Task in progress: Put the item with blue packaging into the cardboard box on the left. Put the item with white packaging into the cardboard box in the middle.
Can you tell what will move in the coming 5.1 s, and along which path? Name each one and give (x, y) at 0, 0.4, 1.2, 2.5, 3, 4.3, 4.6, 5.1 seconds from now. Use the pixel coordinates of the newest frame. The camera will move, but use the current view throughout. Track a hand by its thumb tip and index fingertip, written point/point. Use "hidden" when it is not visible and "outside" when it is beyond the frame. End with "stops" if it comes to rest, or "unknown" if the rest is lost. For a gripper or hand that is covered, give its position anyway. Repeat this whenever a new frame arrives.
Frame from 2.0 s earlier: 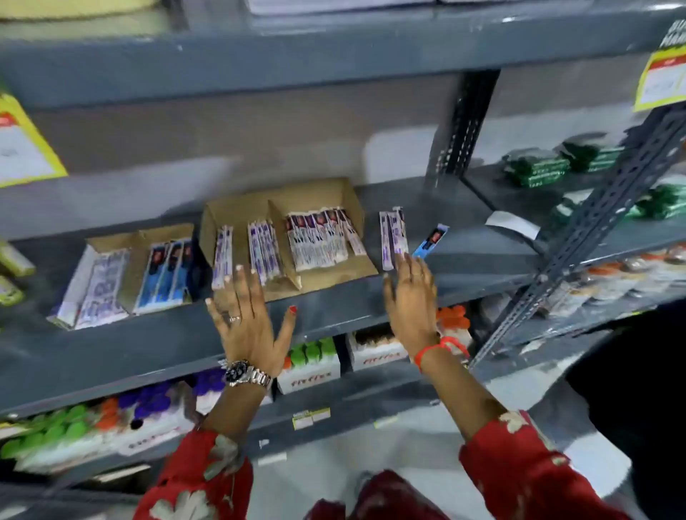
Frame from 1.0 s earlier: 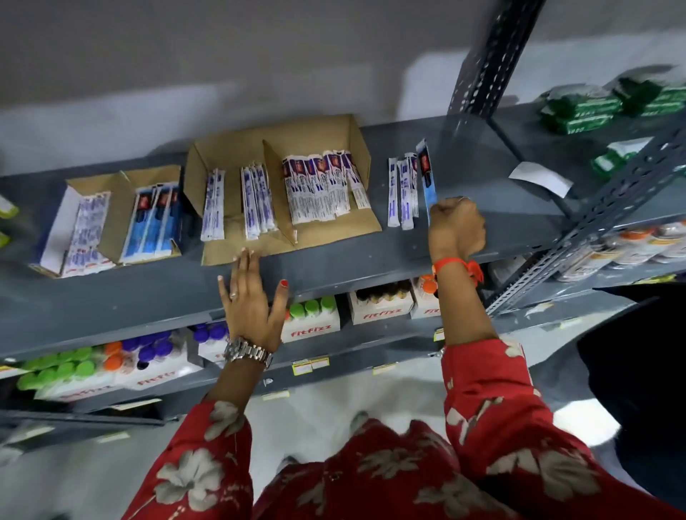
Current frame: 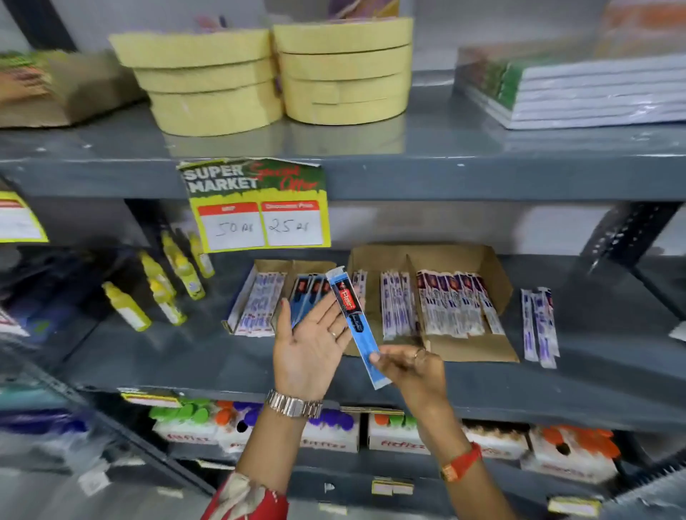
blue pen packet: (358, 327) (331, 332) (303, 296) (312, 303) stops
white packet with purple print: (542, 330) (542, 330) (542, 330) (542, 330) (542, 330) (451, 332) (419, 332) (402, 330)
left hand: (292, 294)/(342, 289) (271, 303)/(319, 295) (271, 374)/(262, 347) (416, 401)/(398, 358) (460, 406)/(438, 365) (420, 317)/(424, 307) (380, 293)/(423, 291) (358, 293)/(408, 288)
right hand: (370, 359)/(373, 353) (343, 361)/(345, 357) (306, 305)/(308, 300) (545, 337)/(532, 329) (570, 343)/(572, 347) (472, 361)/(467, 347) (438, 358)/(435, 346) (416, 355)/(414, 343)

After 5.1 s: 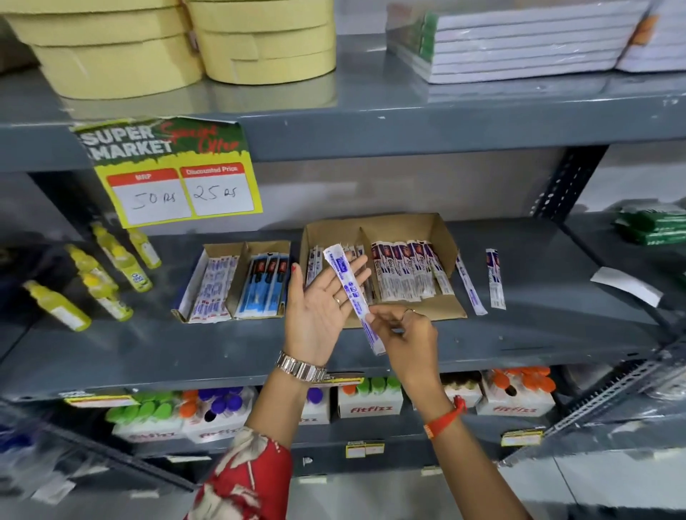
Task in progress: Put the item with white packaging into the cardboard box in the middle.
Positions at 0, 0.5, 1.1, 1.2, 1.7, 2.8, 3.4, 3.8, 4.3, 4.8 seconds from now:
white packet with purple print: (355, 298) (339, 283) (323, 279) stops
white packet with purple print: (471, 284) (471, 284) (471, 284) (471, 284) (471, 284) (385, 275) (336, 279) (337, 274) (336, 274) (355, 269)
left hand: (305, 263)/(355, 255) (323, 348)/(311, 316) (324, 354)/(310, 323) (324, 355)/(311, 324) (327, 353)/(312, 324) (339, 307)/(331, 285) (300, 269)/(344, 266) (301, 264)/(343, 262) (301, 262)/(340, 258) (304, 333)/(282, 309)
right hand: (369, 319)/(367, 308) (344, 289)/(345, 285) (352, 273)/(342, 274) (361, 270)/(350, 268) (499, 289)/(495, 292) (408, 309)/(402, 298) (359, 313)/(355, 304) (358, 310)/(356, 301) (354, 308)/(353, 299) (356, 283)/(359, 282)

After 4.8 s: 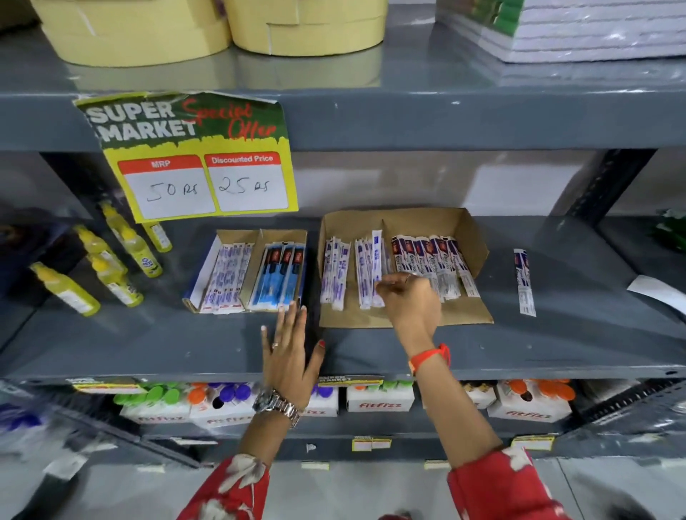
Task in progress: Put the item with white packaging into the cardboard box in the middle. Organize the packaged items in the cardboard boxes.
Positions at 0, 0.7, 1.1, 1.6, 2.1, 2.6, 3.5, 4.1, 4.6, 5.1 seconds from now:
white packet with purple print: (377, 266) (350, 261) (350, 267) stops
white packet with red and navy label: (524, 282) (524, 282) (524, 282) (526, 276) (514, 274) (492, 260) (383, 273) (441, 263) (446, 259) (446, 259)
left hand: (322, 333)/(299, 305) (324, 348)/(310, 322) (331, 346)/(312, 315) (399, 350)/(377, 313) (399, 348)/(376, 316) (394, 314)/(371, 284) (339, 241)/(384, 242) (375, 341)/(358, 304) (391, 326)/(358, 286) (420, 320)/(396, 279)
right hand: (379, 282)/(382, 281) (354, 273)/(360, 286) (418, 272)/(417, 272) (522, 292)/(537, 304) (535, 299)/(547, 302) (483, 290)/(492, 287) (387, 310)/(387, 306) (441, 281)/(444, 278) (433, 278)/(440, 272) (417, 284)/(430, 268)

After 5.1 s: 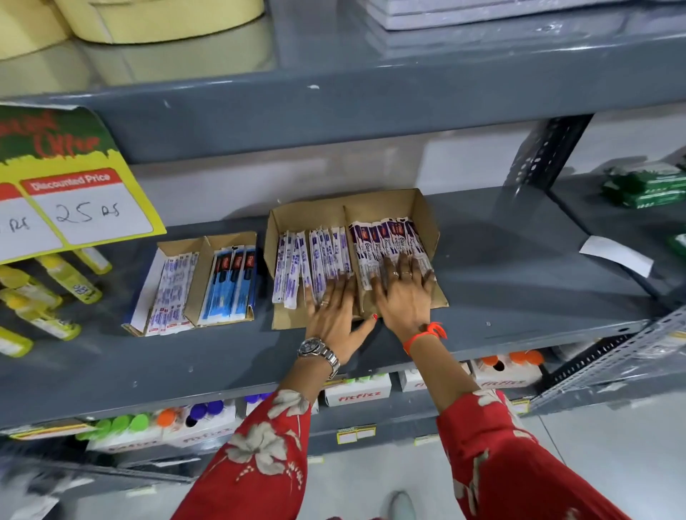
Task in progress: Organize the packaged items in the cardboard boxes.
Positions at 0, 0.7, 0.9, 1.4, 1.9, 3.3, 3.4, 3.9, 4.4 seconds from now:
left hand: (377, 313)/(351, 273) (375, 314)/(333, 277) (368, 311)/(336, 273) (369, 316)/(326, 283) (353, 305)/(305, 279) (176, 332)/(154, 313) (169, 327)/(151, 306) (180, 320)/(171, 303) (184, 319)/(172, 299)
right hand: (373, 274)/(386, 256) (372, 275)/(382, 257) (372, 281)/(381, 263) (378, 280)/(382, 278) (377, 277)/(386, 270) (227, 329)/(218, 297) (207, 332)/(201, 300) (214, 321)/(220, 299) (211, 318)/(214, 281)

